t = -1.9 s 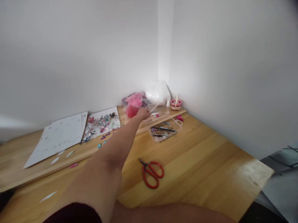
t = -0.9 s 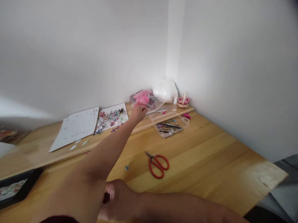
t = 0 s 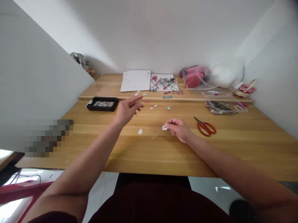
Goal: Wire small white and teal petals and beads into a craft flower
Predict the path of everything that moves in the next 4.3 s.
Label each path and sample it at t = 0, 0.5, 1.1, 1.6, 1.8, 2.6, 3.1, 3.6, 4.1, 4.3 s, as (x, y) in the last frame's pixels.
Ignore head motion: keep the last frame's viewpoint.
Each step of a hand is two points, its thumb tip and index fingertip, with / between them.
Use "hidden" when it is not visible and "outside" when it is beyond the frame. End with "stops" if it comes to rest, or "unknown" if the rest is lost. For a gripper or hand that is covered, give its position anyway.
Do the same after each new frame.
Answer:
white petal piece on gold wire: (164, 128) (153, 112) (152, 88) (152, 87) (153, 85) (154, 85) stops
left hand: (142, 103)/(143, 99) (140, 97)/(146, 99) (140, 60)/(149, 76) (141, 67)/(148, 72) (138, 63)/(150, 79) (145, 70)/(146, 85) (154, 81)/(154, 83) (153, 80)/(151, 86) stops
right hand: (164, 125)/(166, 126) (153, 110)/(156, 111) (152, 80)/(156, 84) (153, 81)/(156, 84) (154, 80)/(157, 84) (155, 80)/(158, 84) (154, 80)/(157, 84) (155, 79)/(155, 80) (155, 80)/(156, 82) (155, 81)/(156, 83)

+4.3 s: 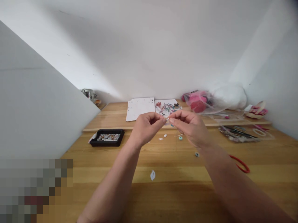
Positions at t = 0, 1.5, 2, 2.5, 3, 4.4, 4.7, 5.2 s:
right hand: (169, 119)/(170, 119) (173, 113)/(175, 117) (170, 117)/(171, 119) (168, 117)/(168, 118) (167, 119)/(169, 122) (170, 116)/(171, 120) (169, 116)/(171, 120) (173, 114)/(168, 116)

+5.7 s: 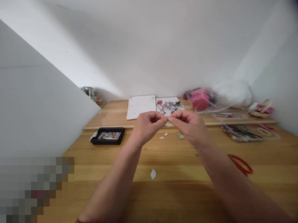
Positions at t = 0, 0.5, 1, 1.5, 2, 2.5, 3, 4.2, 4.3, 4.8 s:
left hand: (168, 119)/(165, 122) (155, 108)/(159, 108) (154, 105)/(159, 108) (158, 109)/(164, 111) (171, 119)/(168, 121) (168, 118)/(166, 121) (169, 118)/(166, 121) (169, 118)/(166, 121) (169, 118)/(166, 121) (160, 110)/(165, 117)
right hand: (168, 118)/(170, 120) (172, 115)/(174, 118) (172, 115)/(175, 117) (170, 116)/(172, 119) (170, 117)/(172, 120) (169, 119)/(170, 118) (169, 118)/(171, 118) (169, 118)/(171, 118) (170, 117)/(171, 118) (172, 115)/(175, 117)

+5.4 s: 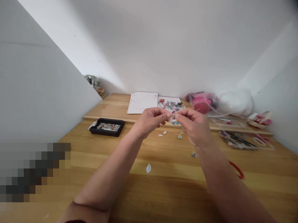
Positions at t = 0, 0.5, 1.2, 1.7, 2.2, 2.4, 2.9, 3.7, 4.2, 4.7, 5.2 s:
white petal piece on gold wire: (172, 117) (173, 117) (173, 116) (174, 116) (171, 121) (173, 125) (175, 130) (173, 128) (171, 127) (168, 122) (170, 117)
left hand: (173, 114)/(171, 117) (174, 115)/(170, 117) (173, 115)/(169, 118) (174, 115)/(171, 117) (173, 117)/(169, 119) (176, 121)/(172, 122) (177, 126)/(175, 126) (176, 125)/(174, 125) (174, 123)/(172, 124) (170, 118)/(167, 118) (169, 115)/(166, 117)
right hand: (174, 114)/(176, 116) (174, 114)/(176, 116) (173, 114)/(175, 116) (175, 114)/(176, 116) (191, 103)/(182, 106) (196, 101)/(184, 103) (187, 105)/(179, 108) (190, 102)/(182, 107) (186, 105)/(183, 108) (171, 119)/(172, 120) (174, 118)/(175, 121)

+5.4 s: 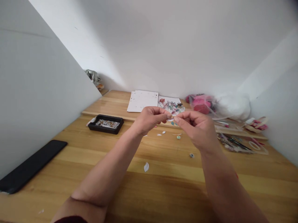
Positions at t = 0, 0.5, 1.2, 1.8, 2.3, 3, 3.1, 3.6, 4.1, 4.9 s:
white petal piece on gold wire: (171, 118) (174, 116) (174, 114) (175, 114) (177, 115) (177, 115) (178, 115) (175, 116) stops
right hand: (175, 118)/(175, 121) (175, 116)/(175, 119) (179, 117)/(176, 118) (180, 116)/(177, 116) (177, 117)/(175, 113) (176, 118)/(175, 114) (176, 117)/(175, 115) (176, 117)/(176, 117) (176, 117)/(175, 117) (178, 117)/(178, 119)

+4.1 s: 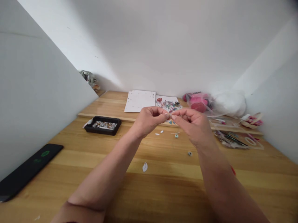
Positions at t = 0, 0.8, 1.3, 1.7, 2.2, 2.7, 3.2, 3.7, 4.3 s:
left hand: (171, 116)/(168, 118) (172, 116)/(170, 114) (174, 117)/(173, 115) (171, 115)/(171, 116) (162, 102)/(163, 111) (157, 98)/(160, 109) (156, 96)/(160, 108) (162, 101)/(165, 108) (173, 115)/(169, 120)

